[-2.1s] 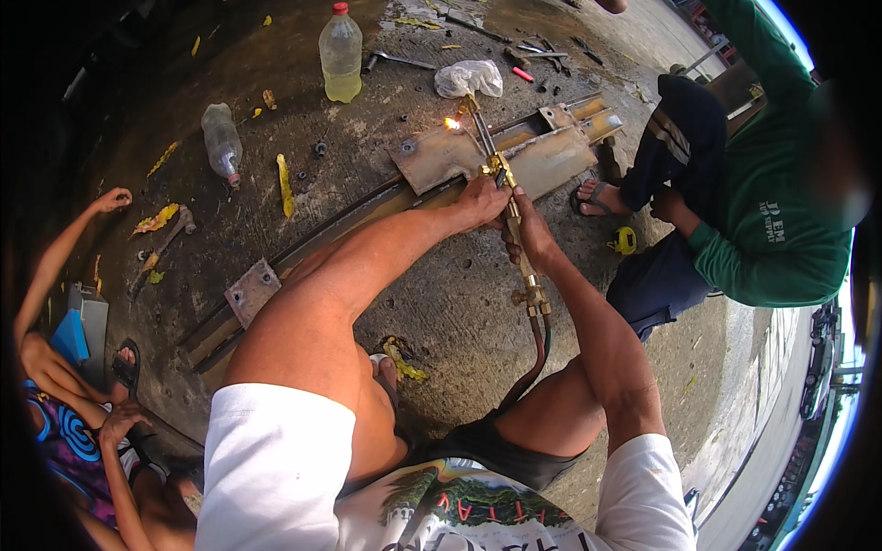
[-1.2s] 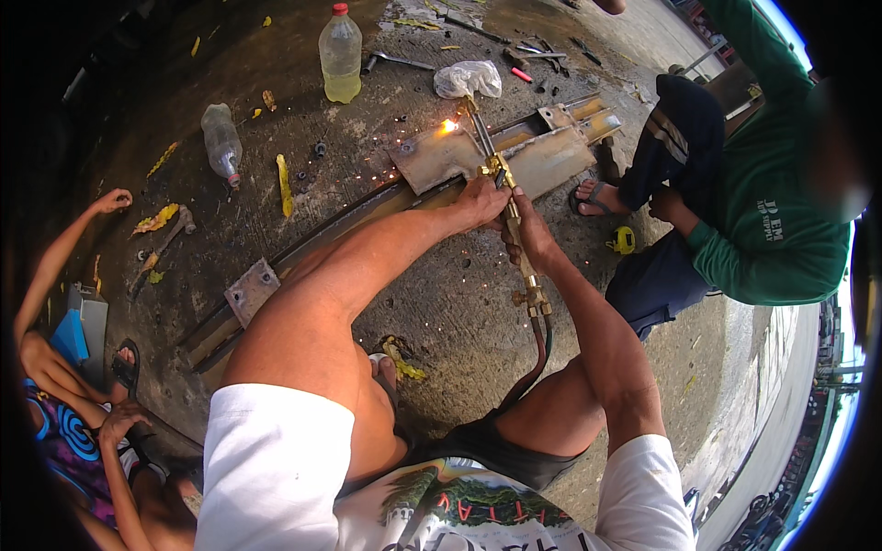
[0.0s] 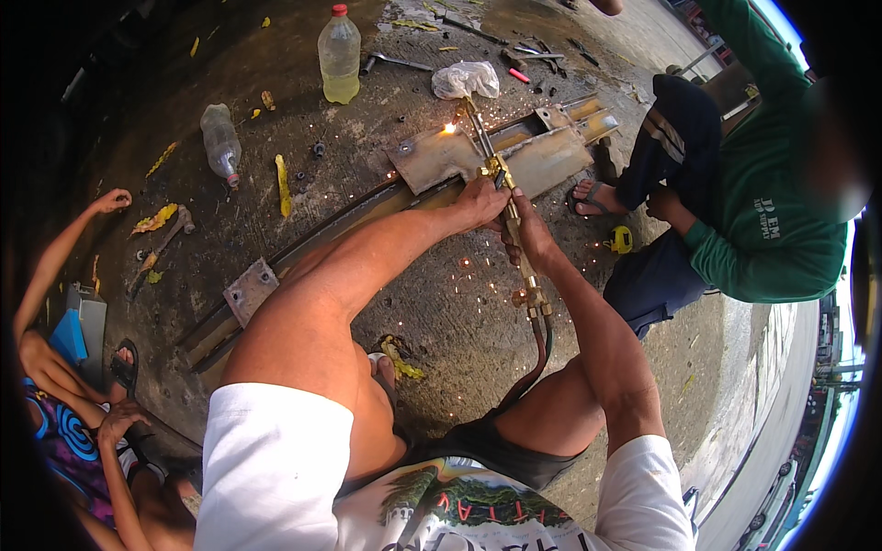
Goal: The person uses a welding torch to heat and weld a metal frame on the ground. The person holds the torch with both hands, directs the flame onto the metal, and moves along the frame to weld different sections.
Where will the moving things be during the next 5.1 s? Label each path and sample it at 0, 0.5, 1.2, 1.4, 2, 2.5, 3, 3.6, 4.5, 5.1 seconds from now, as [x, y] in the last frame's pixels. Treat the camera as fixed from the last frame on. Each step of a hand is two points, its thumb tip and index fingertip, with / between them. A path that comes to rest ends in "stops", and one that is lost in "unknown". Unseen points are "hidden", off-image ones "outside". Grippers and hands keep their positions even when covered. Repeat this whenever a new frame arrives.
brass gas cutting torch: [509, 193] [510, 194] [516, 185] [518, 178] [527, 205] [454, 202] [468, 199] [459, 195] [470, 203] [460, 199]
small black lighter: hidden hidden [495, 179] [494, 178] [494, 303] hidden hidden hidden hidden hidden
left hand: [505, 192]/[497, 196] [506, 191]/[498, 199] [514, 184]/[509, 197] [516, 184]/[512, 195] [483, 298]/[490, 292] [487, 308]/[491, 302] [490, 312]/[493, 307] [500, 313]/[501, 312] [511, 319]/[513, 325] [508, 330]/[509, 337]
right hand: [519, 188]/[505, 228] [519, 188]/[506, 228] [532, 184]/[505, 217] [537, 179]/[510, 213] [525, 236]/[511, 237] [467, 257]/[467, 252] [477, 257]/[478, 255] [463, 249]/[458, 237] [472, 247]/[464, 239] [462, 244]/[453, 233]

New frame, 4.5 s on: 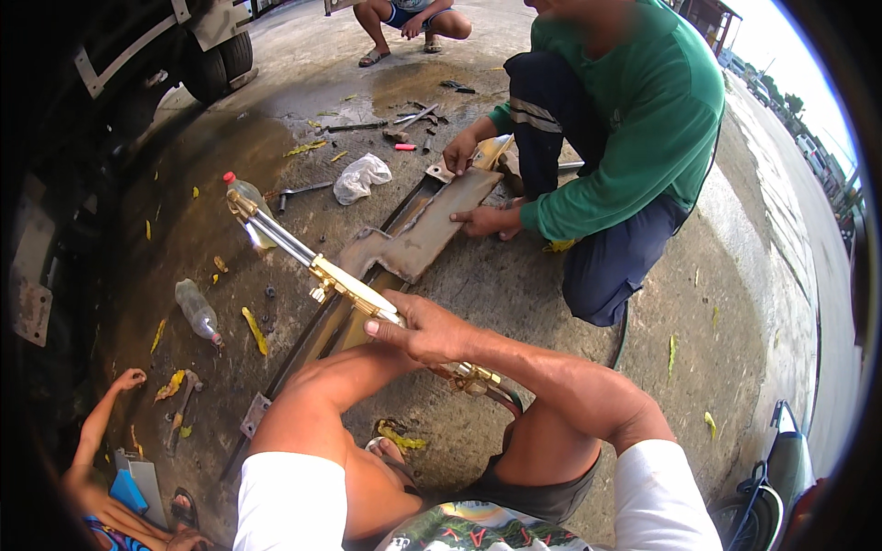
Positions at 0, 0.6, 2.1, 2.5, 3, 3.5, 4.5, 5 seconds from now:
brass gas cutting torch: [357, 293] [350, 293] [401, 270] [406, 264] [403, 278] [380, 291] [409, 270] [465, 296]
small black lighter: hidden hidden [435, 363] [422, 374] [439, 371] [434, 379] [366, 341] [396, 371]
left hand: [473, 361]/[481, 365] [472, 372]/[481, 377] [455, 387]/[463, 385] [449, 387]/[459, 396] [462, 391]/[481, 393] [453, 422]/[474, 424] [362, 345]/[360, 341] [440, 413]/[440, 412]
right hand: [365, 328]/[375, 320] [359, 328]/[367, 319] [392, 298]/[401, 311] [402, 276]/[413, 293] [402, 290]/[407, 305] [383, 306]/[387, 318] [389, 303]/[401, 305] [445, 343]/[446, 329]

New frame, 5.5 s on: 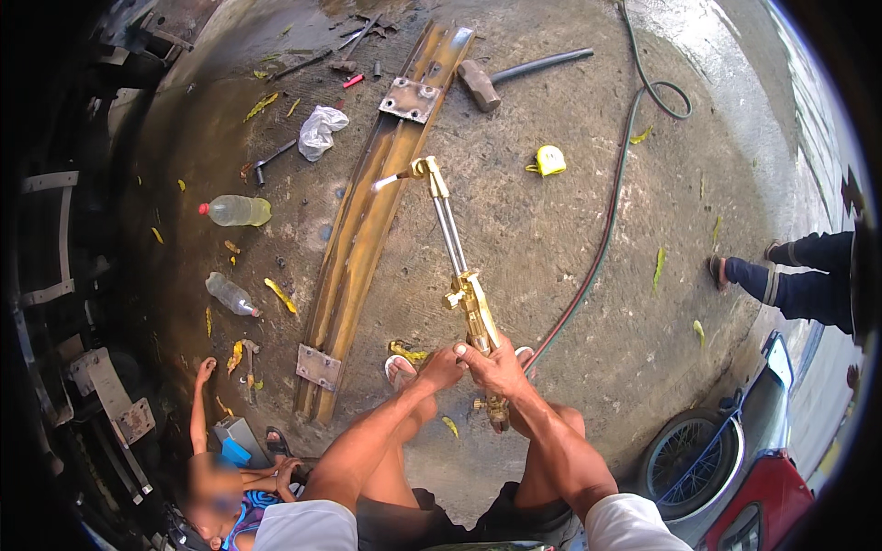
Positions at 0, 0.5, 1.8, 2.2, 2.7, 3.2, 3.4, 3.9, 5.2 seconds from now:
brass gas cutting torch: [473, 303] [581, 266] outside outside outside [496, 24] [493, 37] [510, 71] [511, 88]
small black lighter: [422, 371] [466, 430] [595, 255] [581, 197] [571, 87] [535, 83] [478, 69] [483, 77] [482, 93]
left hand: [468, 366]/[464, 360] [482, 428]/[475, 426] [584, 254]/[574, 251] [579, 207]/[576, 215] [573, 82]/[569, 89] [526, 66]/[543, 75] [473, 49]/[475, 65] [480, 59]/[481, 77] [480, 79]/[487, 96]
right hand: [455, 350]/[462, 342] [550, 320]/[562, 325] [553, 9]/[568, 15] outside outside outside/[516, 31] [503, 17]/[512, 47] [517, 58]/[519, 84] [516, 77]/[518, 99]

